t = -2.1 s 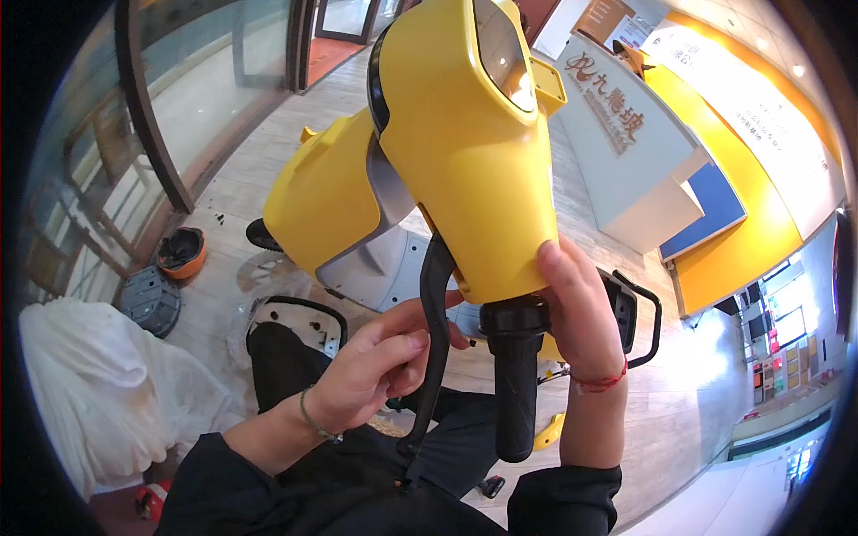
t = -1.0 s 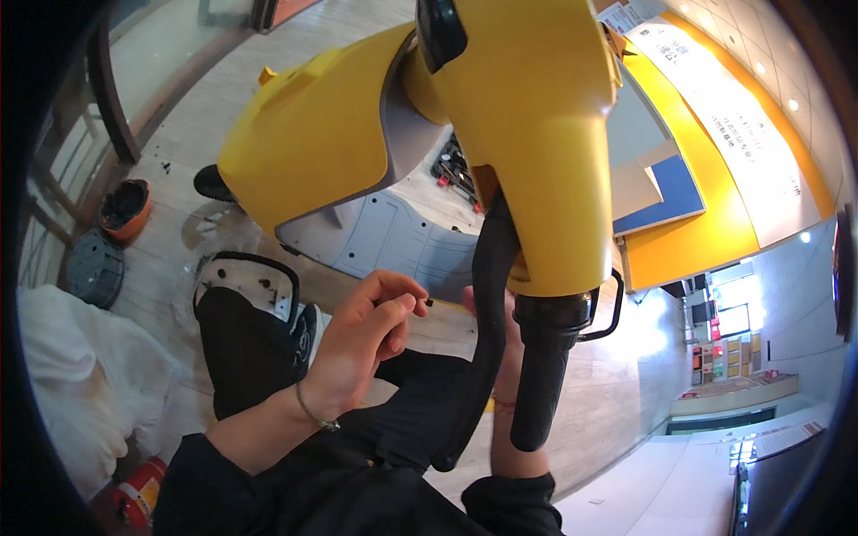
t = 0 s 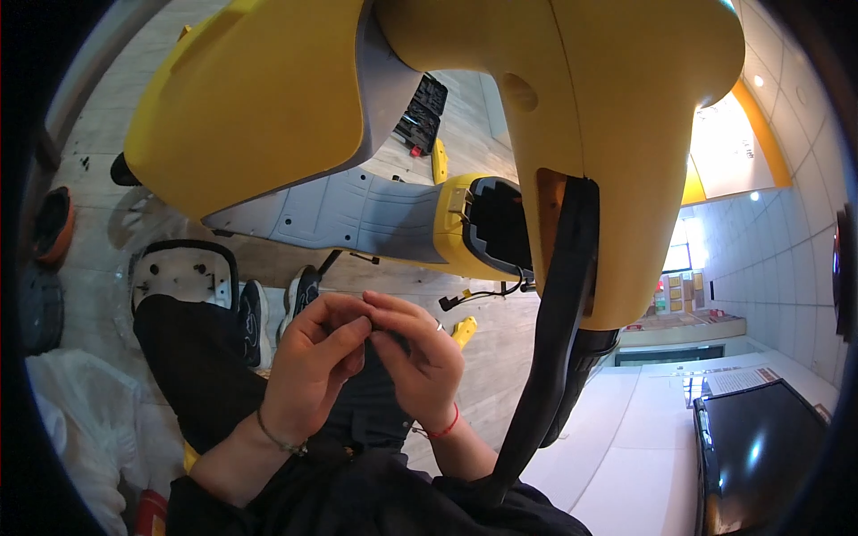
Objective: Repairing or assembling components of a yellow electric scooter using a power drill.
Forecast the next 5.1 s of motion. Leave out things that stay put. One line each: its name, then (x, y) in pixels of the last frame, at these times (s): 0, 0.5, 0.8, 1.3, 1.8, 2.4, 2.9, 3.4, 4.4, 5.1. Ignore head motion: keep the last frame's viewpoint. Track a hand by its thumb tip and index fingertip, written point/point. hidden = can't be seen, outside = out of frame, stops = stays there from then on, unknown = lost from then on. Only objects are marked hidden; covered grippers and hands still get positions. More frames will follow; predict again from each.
metal screwdriver bit: hidden (363, 331) (342, 327) (368, 331) (367, 342) (363, 336) (362, 309) hidden hidden hidden
small black screw: hidden hidden (350, 300) (326, 302) (343, 304) (359, 331) (374, 310) hidden hidden hidden
left hand: (363, 320)/(365, 313) (346, 289)/(361, 280) (326, 296)/(348, 290) (307, 297)/(326, 284) (316, 293)/(333, 266) (334, 330)/(350, 315) (354, 307)/(348, 284) (465, 303)/(452, 275) (479, 294)/(472, 252) (464, 304)/(477, 244)
right hand: (376, 337)/(377, 313) (351, 341)/(377, 313) (347, 337)/(366, 310) (390, 339)/(379, 319) (384, 349)/(370, 316) (353, 355)/(377, 336) (347, 335)/(366, 309) (446, 308)/(421, 268) (449, 304)/(420, 267) (492, 283)/(468, 254)

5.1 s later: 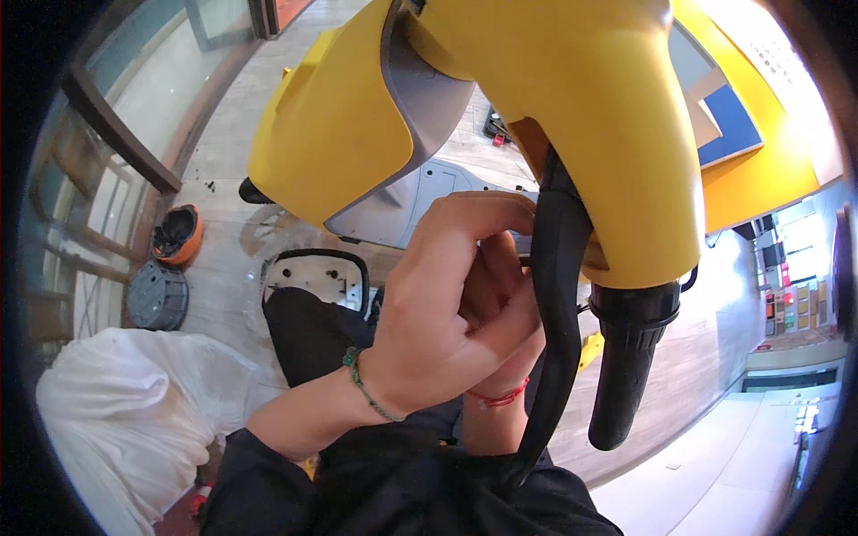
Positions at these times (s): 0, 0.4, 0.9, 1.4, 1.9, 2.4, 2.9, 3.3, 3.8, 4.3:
metal screwdriver bit: hidden (560, 263) (588, 266) (583, 278) (591, 272) (583, 269) (575, 267) (569, 264) hidden hidden
small black screw: hidden hidden hidden (597, 281) (611, 272) (616, 270) (620, 269) (624, 267) hidden hidden
left hand: (528, 280)/(522, 215) (364, 291)/(353, 261) (310, 321)/(309, 310) (304, 315)/(305, 312) (304, 312)/(305, 309) (302, 314)/(303, 310) (409, 345)/(407, 323) (538, 290)/(532, 258) (573, 295)/(565, 268) (561, 295)/(554, 248)
right hand: (564, 264)/(534, 234) (581, 267)/(561, 246) (589, 258)/(577, 256) (590, 259)/(574, 256) (616, 267)/(589, 254) (616, 267)/(589, 269) (619, 263)/(608, 269) (616, 287)/(609, 263) (619, 278)/(599, 237) (644, 306)/(601, 241)

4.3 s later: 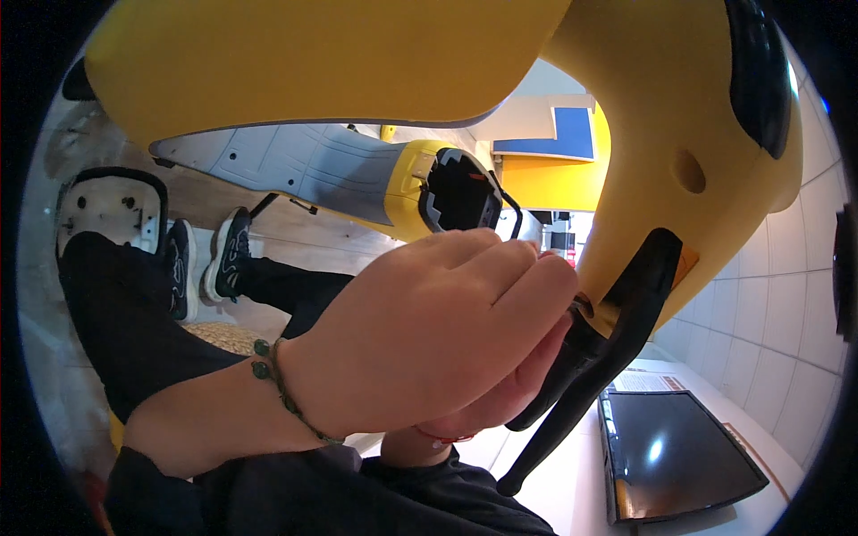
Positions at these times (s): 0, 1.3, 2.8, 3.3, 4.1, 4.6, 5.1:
metal screwdriver bit: hidden (308, 394) (318, 351) (379, 366) (440, 344) (496, 299) (533, 297)
small black screw: hidden hidden (367, 344) (421, 343) (495, 331) (547, 304) (571, 302)
left hand: (535, 324)/(553, 288) (297, 376)/(300, 383) (291, 365)/(298, 349) (362, 383)/(364, 351) (427, 364)/(439, 330) (475, 318)/(493, 284) (498, 312)/(523, 280)
right hand: (567, 325)/(554, 270) (245, 418)/(229, 416) (364, 350)/(356, 338) (423, 347)/(414, 335) (506, 345)/(485, 322) (552, 325)/(537, 294) (569, 332)/(578, 288)

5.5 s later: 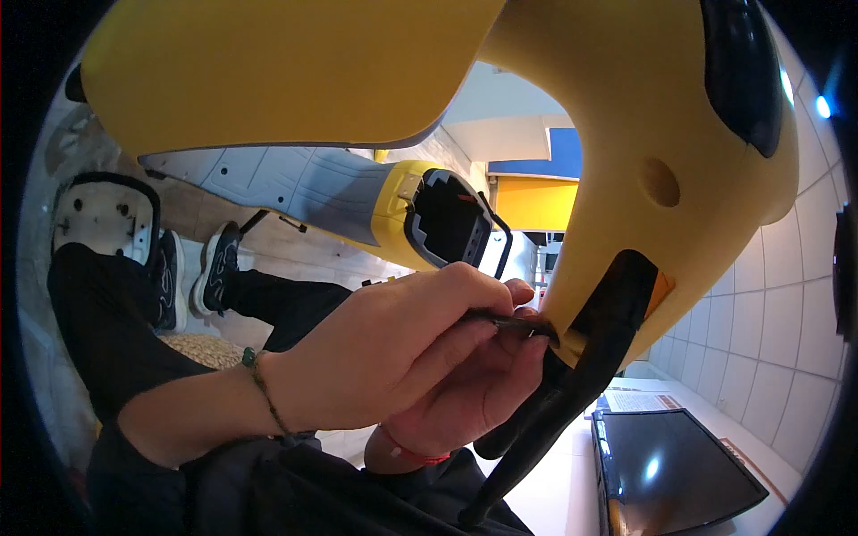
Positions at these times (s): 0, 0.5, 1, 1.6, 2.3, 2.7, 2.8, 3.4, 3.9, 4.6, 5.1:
metal screwdriver bit: (509, 322) (518, 322) (518, 321) (537, 322) (533, 325) (554, 335) (552, 335) (548, 335) (557, 340) (561, 346) (541, 328)
small black screw: (547, 328) (549, 332) (552, 333) (566, 340) hidden hidden hidden hidden hidden hidden hidden
left hand: (473, 336)/(496, 306) (485, 329)/(509, 302) (502, 322)/(519, 313) (537, 354)/(530, 321) (551, 345)/(525, 333) (540, 352)/(528, 326) (531, 346)/(523, 322) (525, 343)/(532, 317) (526, 344)/(532, 319) (533, 354)/(530, 329) (541, 355)/(529, 323)
right hand: (544, 361)/(539, 307) (510, 355)/(508, 302) (574, 362)/(589, 309) (558, 354)/(654, 319) (554, 360)/(655, 325) (551, 366)/(648, 324) (545, 365)/(651, 319) (551, 368)/(650, 326) (537, 379)/(653, 324) unknown

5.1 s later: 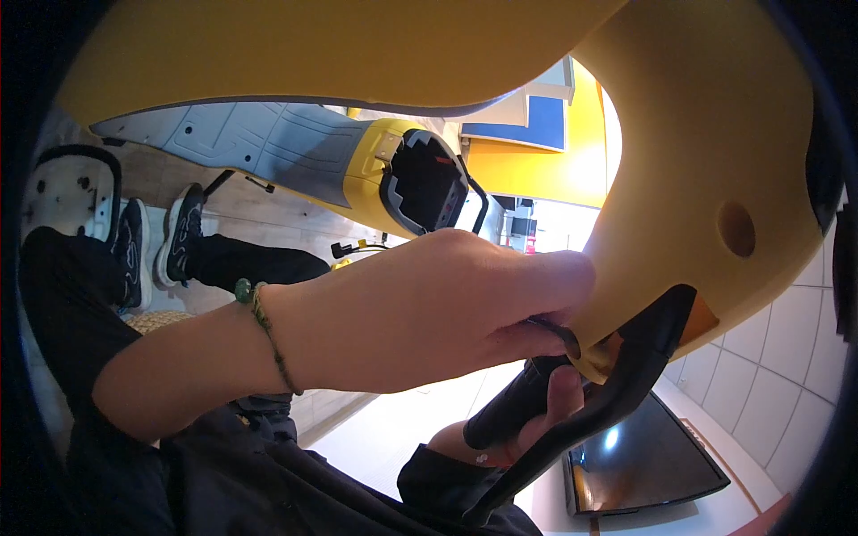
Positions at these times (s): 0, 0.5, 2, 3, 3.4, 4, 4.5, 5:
metal screwdriver bit: (552, 330) (570, 344) (556, 336) (564, 340) (550, 331) (560, 342) (547, 336) (558, 345)
left hand: (552, 358)/(540, 323) (557, 332)/(539, 311) (546, 352)/(546, 333) (541, 358)/(547, 339) (534, 355)/(538, 339) (535, 355)/(533, 340) (530, 354)/(542, 331) (536, 370)/(542, 342)

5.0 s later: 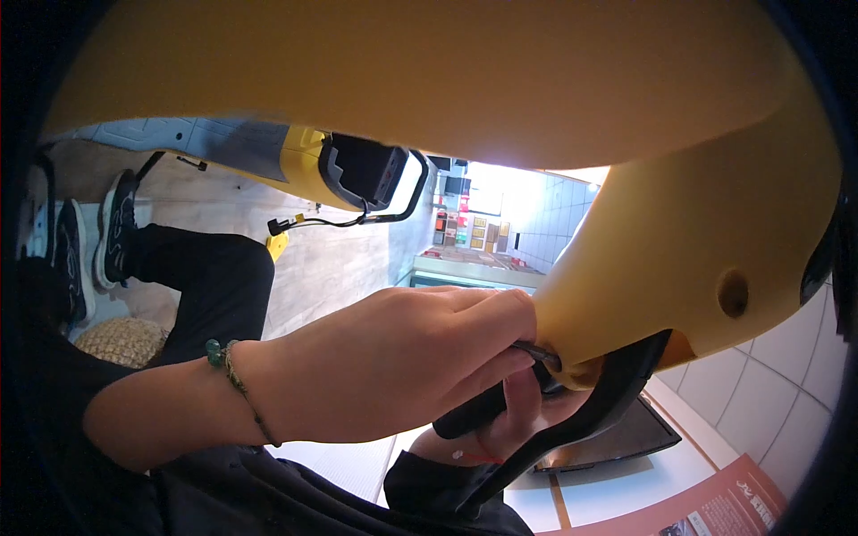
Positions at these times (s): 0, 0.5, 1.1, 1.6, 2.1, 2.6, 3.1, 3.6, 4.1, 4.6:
metal screwdriver bit: (534, 351) (543, 359) (551, 362) (555, 369) (533, 354) (533, 349) (500, 351) (270, 322) hidden hidden
left hand: (513, 376)/(517, 348) (519, 380)/(522, 349) (508, 383)/(502, 361) (514, 385)/(490, 372) (515, 382)/(500, 360) (508, 378)/(515, 346) (502, 379)/(506, 332) (267, 333)/(268, 349) (143, 408)/(152, 404) (160, 396)/(171, 391)
right hand: (528, 355)/(580, 300) (555, 346)/(589, 295) (539, 354)/(569, 294) (495, 354)/(541, 300) (506, 334)/(545, 298) (477, 357)/(534, 300) (520, 343)/(597, 296) (558, 389)/(616, 286) (186, 374)/(174, 349) (190, 406)/(181, 382)

